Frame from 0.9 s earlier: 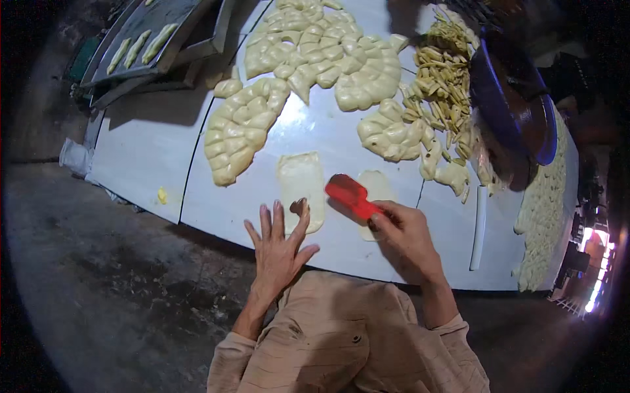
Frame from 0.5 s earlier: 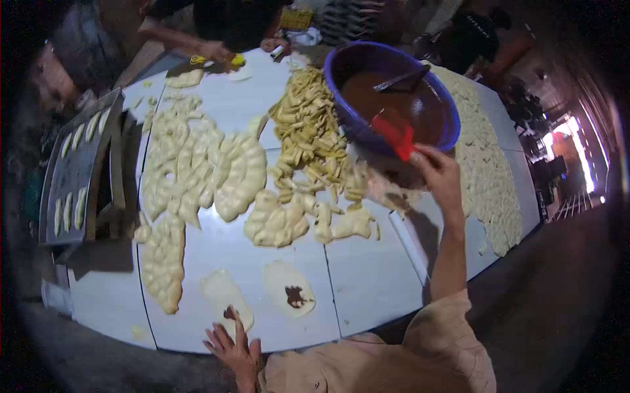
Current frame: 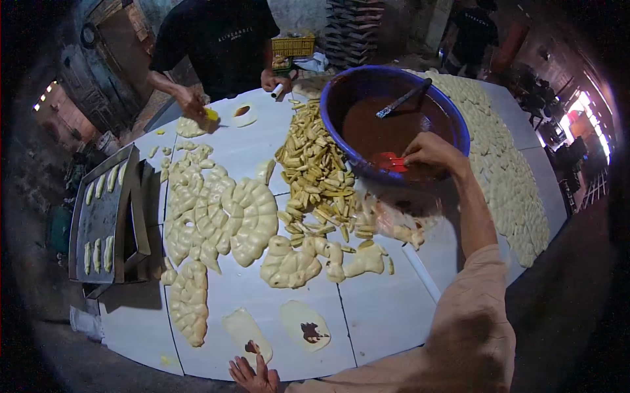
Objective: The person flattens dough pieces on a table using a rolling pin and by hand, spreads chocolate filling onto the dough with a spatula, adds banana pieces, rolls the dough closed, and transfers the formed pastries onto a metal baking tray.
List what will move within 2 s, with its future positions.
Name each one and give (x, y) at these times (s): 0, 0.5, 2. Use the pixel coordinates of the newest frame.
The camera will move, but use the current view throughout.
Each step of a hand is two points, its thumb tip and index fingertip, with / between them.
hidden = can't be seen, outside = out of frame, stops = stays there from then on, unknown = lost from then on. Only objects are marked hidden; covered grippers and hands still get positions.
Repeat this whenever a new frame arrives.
red plastic spatula: (392, 162) (397, 162) (276, 319)
left hand: (272, 369)/(259, 354) (271, 367)/(259, 354) (290, 365)/(265, 347)
right hand: (406, 162)/(405, 156) (411, 162)/(411, 165) (298, 324)/(297, 314)

